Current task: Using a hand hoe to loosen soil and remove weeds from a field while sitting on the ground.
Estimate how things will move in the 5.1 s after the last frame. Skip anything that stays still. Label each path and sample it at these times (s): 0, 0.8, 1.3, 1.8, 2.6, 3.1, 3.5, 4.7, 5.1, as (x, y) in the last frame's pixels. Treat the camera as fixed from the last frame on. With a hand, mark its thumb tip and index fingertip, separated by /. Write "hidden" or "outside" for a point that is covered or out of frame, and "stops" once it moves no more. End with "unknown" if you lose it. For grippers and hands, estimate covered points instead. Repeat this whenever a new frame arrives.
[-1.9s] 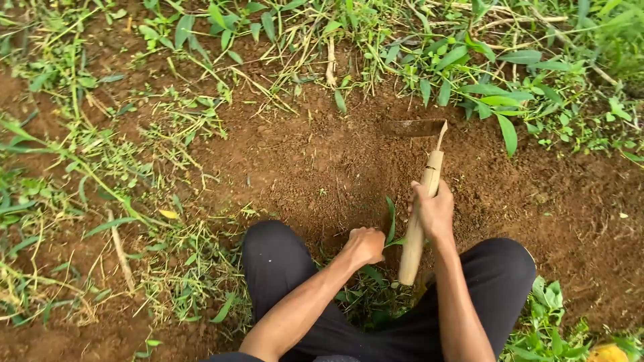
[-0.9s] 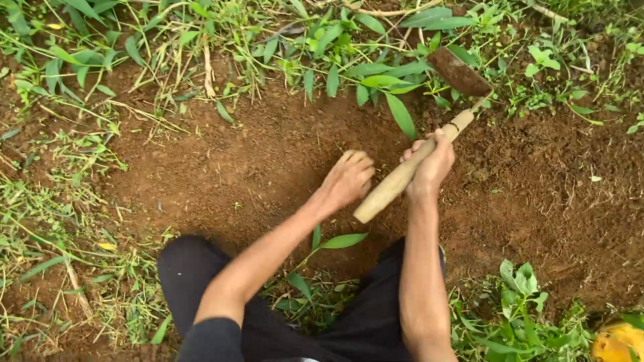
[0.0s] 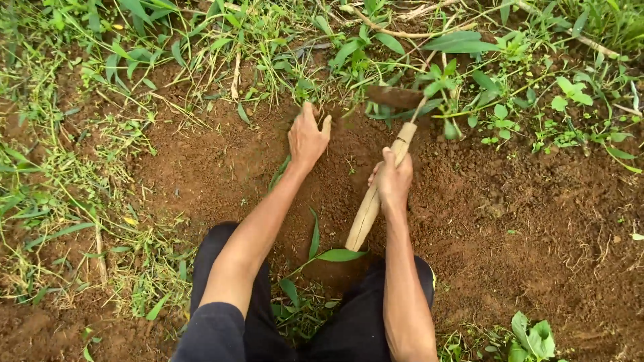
hand hoe with wooden handle: (396, 153) (376, 173) (340, 130) (340, 168) (356, 156) (407, 151) (410, 145) (397, 139) (369, 145)
broad-leaved grass stalk: (305, 126) (267, 142) (277, 143) (292, 172) (271, 256) stops
branching leafy weed: hidden hidden hidden hidden (321, 56) (321, 56) (321, 56) (306, 96) (297, 92)
left hand: (326, 117)/(316, 113) (293, 123)/(300, 138) (299, 129)/(306, 144) (313, 163)/(321, 170) (309, 132)/(313, 131) (351, 122)/(362, 113) (344, 97)/(347, 79) (316, 117)/(321, 119) (312, 120)/(317, 120)
right hand: (389, 151)/(389, 152) (357, 176)/(367, 177) (321, 140)/(330, 129) (332, 184)/(333, 194) (342, 174)/(343, 183) (389, 168)/(383, 177) (394, 159)/(385, 167) (370, 158)/(374, 159) (352, 165)/(355, 168)

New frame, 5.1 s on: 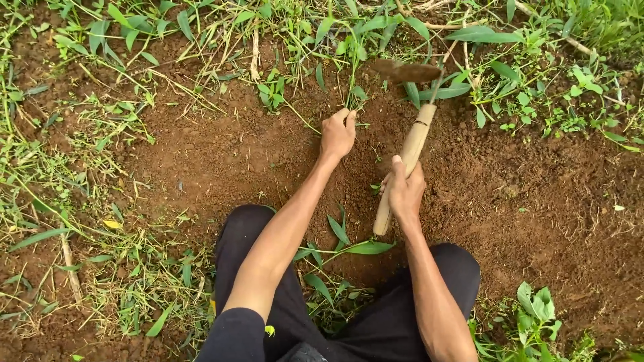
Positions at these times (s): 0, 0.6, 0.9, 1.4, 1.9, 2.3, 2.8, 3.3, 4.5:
hand hoe with wooden handle: (416, 139) (400, 152) (408, 155) (425, 151) (395, 169) (419, 121) (454, 141) (475, 134) (410, 122)
branching leafy weed: (352, 85) (348, 91) (343, 94) (349, 247) (339, 252) stops
long thin weed stem with narrow leaves: hidden hidden hidden (427, 78) (427, 78) (427, 78) (427, 78) (423, 83) (243, 132)
left hand: (354, 115)/(355, 115) (352, 123)/(358, 130) (346, 127)/(348, 140) (342, 300)/(333, 297) (329, 140)/(322, 115) (362, 258)/(364, 230) (371, 121)/(372, 121) (406, 78)/(393, 65) (338, 97)/(342, 97)
right hand: (399, 159)/(398, 162) (389, 172)/(388, 178) (397, 173)/(393, 177) (413, 171)/(409, 177) (385, 188)/(381, 193) (406, 138)/(402, 142) (438, 160)/(431, 165) (453, 151)/(443, 156) (391, 146)/(390, 152)

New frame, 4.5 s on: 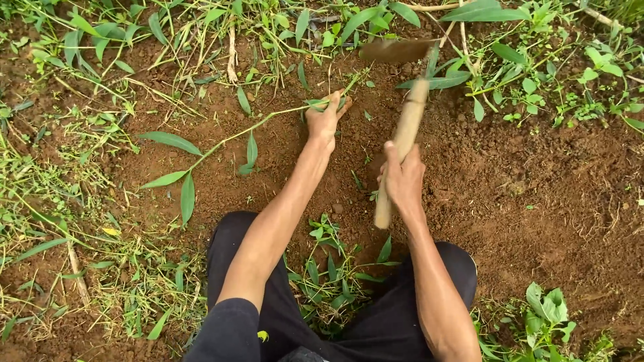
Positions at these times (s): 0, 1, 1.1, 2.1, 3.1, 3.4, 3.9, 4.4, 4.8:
hand hoe with wooden handle: (410, 118) (402, 159) (404, 150) (389, 146) (443, 159) (437, 161) (430, 159) (430, 164) (421, 155)
long thin weed stem with narrow leaves: (236, 136) (263, 198) (263, 204) hidden hidden hidden hidden hidden hidden
left hand: (336, 93)/(341, 92) (339, 269)/(324, 282) (343, 288)/(318, 292) (327, 208)/(319, 224) (362, 263)/(371, 254) (354, 254)/(379, 238) (341, 121)/(335, 110) (348, 166)/(350, 169) (359, 167)/(370, 148)
right hand: (391, 144)/(390, 150) (388, 184)/(387, 189) (391, 176)/(387, 180) (376, 165)/(377, 170) (426, 180)/(431, 178) (420, 181)/(423, 181) (412, 181)/(417, 180) (413, 184)/(418, 184) (403, 175)/(405, 175)

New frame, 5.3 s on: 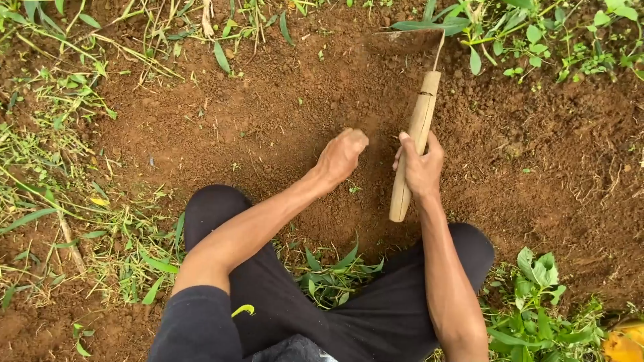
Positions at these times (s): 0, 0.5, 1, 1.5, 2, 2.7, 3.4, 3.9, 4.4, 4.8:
hand hoe with wooden handle: (423, 111) (433, 111) (405, 111) (362, 101) (373, 95) (338, 126) (324, 136) (327, 109) (355, 100) (352, 92)
left hand: (359, 142)/(366, 143) (366, 132)/(374, 113) (348, 128)/(348, 105) (333, 221)/(329, 206) (323, 237)/(322, 231) (265, 97)/(268, 95) (261, 129)/(267, 130) (257, 119)/(264, 117) (298, 55)/(268, 38) (288, 35)/(286, 38)
right hand: (404, 133)/(409, 135) (413, 132)/(415, 134) (391, 131)/(389, 135) (350, 114)/(344, 121) (357, 110)/(355, 119) (324, 143)/(327, 149) (316, 146)/(313, 154) (316, 121)/(317, 131) (343, 114)/(335, 123) (340, 110)/(338, 117)

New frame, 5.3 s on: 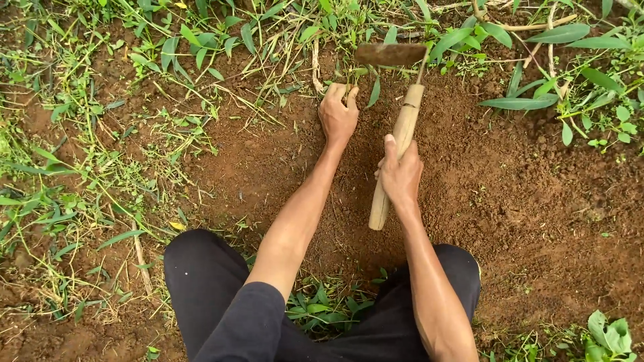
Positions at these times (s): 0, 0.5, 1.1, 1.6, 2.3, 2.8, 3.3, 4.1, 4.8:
hand hoe with wooden handle: (406, 121) (413, 124) (409, 136) (397, 135) (402, 139) (413, 137) (396, 142) (404, 141) (417, 167)
small weed clump with roots: (348, 78) (351, 85) (355, 89) (350, 91) (350, 98) (345, 107) (346, 109) (345, 114) (346, 176)
left hand: (352, 89)/(353, 92) (353, 94)/(353, 94) (354, 96)/(356, 91) (344, 100)/(351, 93) (345, 103)/(351, 97) (340, 107)/(347, 98) (342, 106)/(347, 101) (337, 120)/(346, 110) (342, 184)/(348, 180)
right hand: (392, 140)/(394, 143) (395, 139)/(398, 141) (397, 148)/(392, 157) (388, 149)/(387, 156) (392, 153)/(393, 158) (393, 152)/(394, 154) (385, 156)/(384, 160) (389, 158)/(388, 162) (405, 180)/(401, 183)

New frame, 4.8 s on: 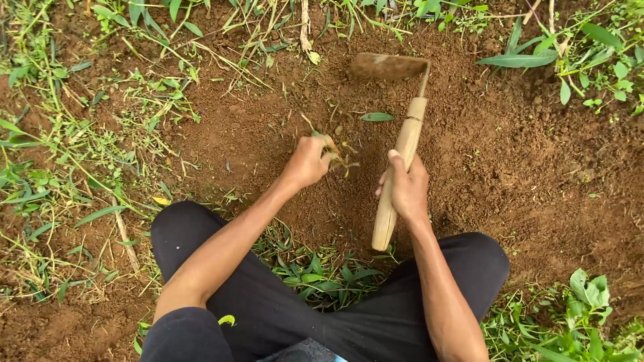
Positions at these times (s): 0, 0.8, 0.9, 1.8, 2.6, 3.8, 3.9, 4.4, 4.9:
hand hoe with wooden handle: (408, 138) (396, 128) (395, 127) (391, 129) (430, 131) (404, 139) (415, 133) (419, 140) (422, 135)
small weed clump with roots: (332, 151) (322, 85) (319, 86) (323, 101) hidden hidden hidden hidden hidden
left hand: (330, 158)/(336, 155) (325, 88)/(325, 80) (319, 90)/(321, 74) (326, 105)/(329, 102) (371, 122)/(374, 114) (304, 96)/(300, 78) (306, 102)/(306, 88) (363, 96)/(354, 82) (359, 92)/(358, 88)
right hand: (395, 153)/(391, 156) (384, 143)/(378, 148) (384, 143)/(378, 147) (377, 148)/(377, 151) (417, 146)/(410, 150) (385, 156)/(381, 155) (395, 147)/(391, 148) (404, 154)/(397, 159) (407, 151)/(405, 157)

